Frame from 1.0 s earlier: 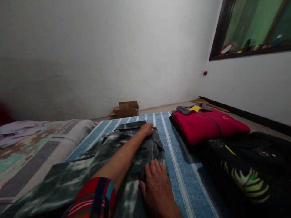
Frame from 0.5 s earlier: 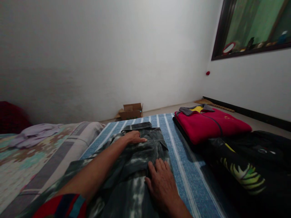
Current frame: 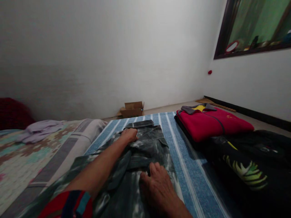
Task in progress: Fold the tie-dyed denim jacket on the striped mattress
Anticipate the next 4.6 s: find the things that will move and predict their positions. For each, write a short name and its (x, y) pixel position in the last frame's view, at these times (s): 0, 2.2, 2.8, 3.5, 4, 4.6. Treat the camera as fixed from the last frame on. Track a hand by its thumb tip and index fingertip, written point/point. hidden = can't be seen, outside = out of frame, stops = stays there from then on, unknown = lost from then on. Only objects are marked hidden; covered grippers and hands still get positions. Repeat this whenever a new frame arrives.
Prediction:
tie-dyed denim jacket: (127, 171) (127, 173) (126, 172) (127, 175) (124, 197) (124, 197)
right hand: (145, 182)/(143, 178) (143, 192)/(141, 191) (143, 194)/(139, 190) (141, 193)/(139, 190) (137, 192)/(137, 187) (162, 209)/(156, 205)

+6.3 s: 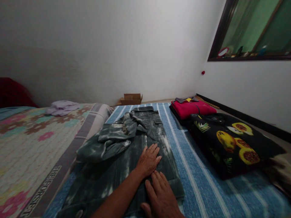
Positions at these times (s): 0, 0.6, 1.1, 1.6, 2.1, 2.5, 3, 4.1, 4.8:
left hand: (160, 158)/(160, 149) (160, 158)/(159, 150) (160, 148)/(160, 143) (160, 148)/(155, 142) (159, 148)/(154, 142) (160, 148)/(154, 142) (161, 149)/(157, 142) (159, 148)/(154, 141) (156, 153)/(152, 146)
right hand: (140, 208)/(144, 184) (160, 171)/(160, 157) (157, 173)/(158, 157) (154, 175)/(158, 158) (154, 174)/(158, 159) (157, 174)/(158, 159) (157, 174)/(159, 160) (154, 140)/(150, 139) (152, 144)/(148, 140)

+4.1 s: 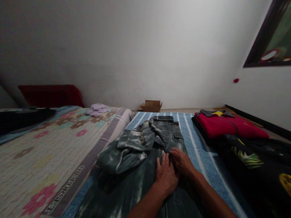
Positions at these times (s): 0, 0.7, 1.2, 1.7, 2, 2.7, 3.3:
tie-dyed denim jacket: (147, 167) (147, 167) (147, 167) (146, 161) stops
left hand: (179, 168)/(173, 156) (175, 174)/(171, 163) (135, 141)/(134, 139) (126, 140)/(123, 140) (118, 125)/(117, 125) (105, 118)/(105, 120) (103, 105)/(103, 105)

